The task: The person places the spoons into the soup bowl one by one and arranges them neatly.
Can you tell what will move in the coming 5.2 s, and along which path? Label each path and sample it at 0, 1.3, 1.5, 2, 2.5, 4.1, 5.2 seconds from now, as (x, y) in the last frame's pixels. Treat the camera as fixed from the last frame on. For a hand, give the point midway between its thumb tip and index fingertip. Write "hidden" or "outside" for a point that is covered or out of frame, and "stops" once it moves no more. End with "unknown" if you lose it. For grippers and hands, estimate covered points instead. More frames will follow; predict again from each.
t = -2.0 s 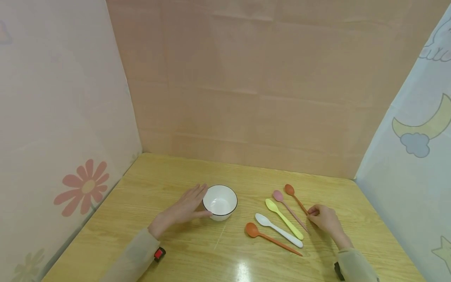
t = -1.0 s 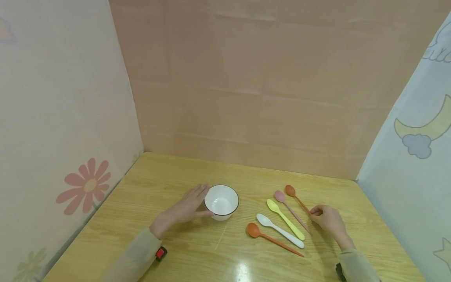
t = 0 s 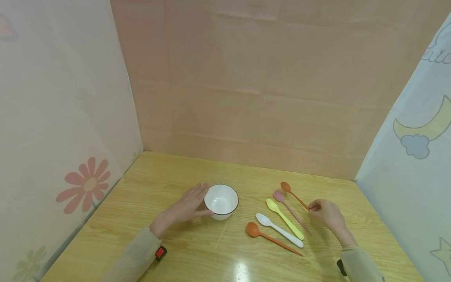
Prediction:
orange plastic spoon: (298, 199) (282, 193) (281, 193) (277, 193) (272, 192) (257, 194) (249, 194)
right hand: (316, 214) (303, 208) (301, 207) (297, 206) (293, 205) (278, 205) (269, 204)

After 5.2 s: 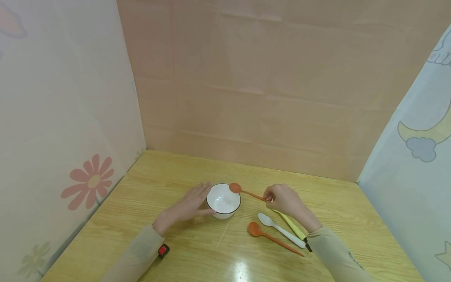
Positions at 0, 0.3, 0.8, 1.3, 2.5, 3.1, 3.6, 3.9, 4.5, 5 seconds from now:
orange plastic spoon: (251, 194) (248, 195) (244, 199) (239, 203) (234, 206) stops
right hand: (272, 204) (269, 205) (265, 207) (261, 211) (255, 214) (252, 212) (250, 211) (251, 212) (256, 211) unknown

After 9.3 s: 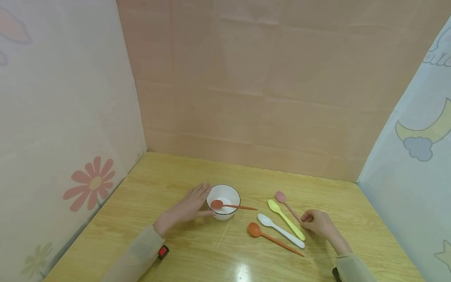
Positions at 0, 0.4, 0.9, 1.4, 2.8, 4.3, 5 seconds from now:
pink plastic spoon: (291, 210) (291, 210) (291, 210) (289, 205) (273, 191) (256, 189) (250, 191)
right hand: (307, 227) (307, 226) (308, 225) (307, 220) (292, 203) (275, 197) (270, 197)

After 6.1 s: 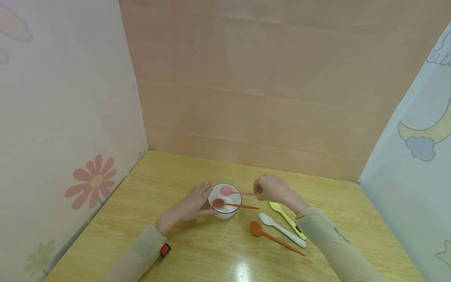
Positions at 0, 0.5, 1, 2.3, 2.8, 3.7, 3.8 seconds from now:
pink plastic spoon: (244, 193) (242, 197) (239, 199) (237, 201) stops
right hand: (263, 198) (262, 200) (259, 203) (254, 204) (255, 202) (264, 200) unknown

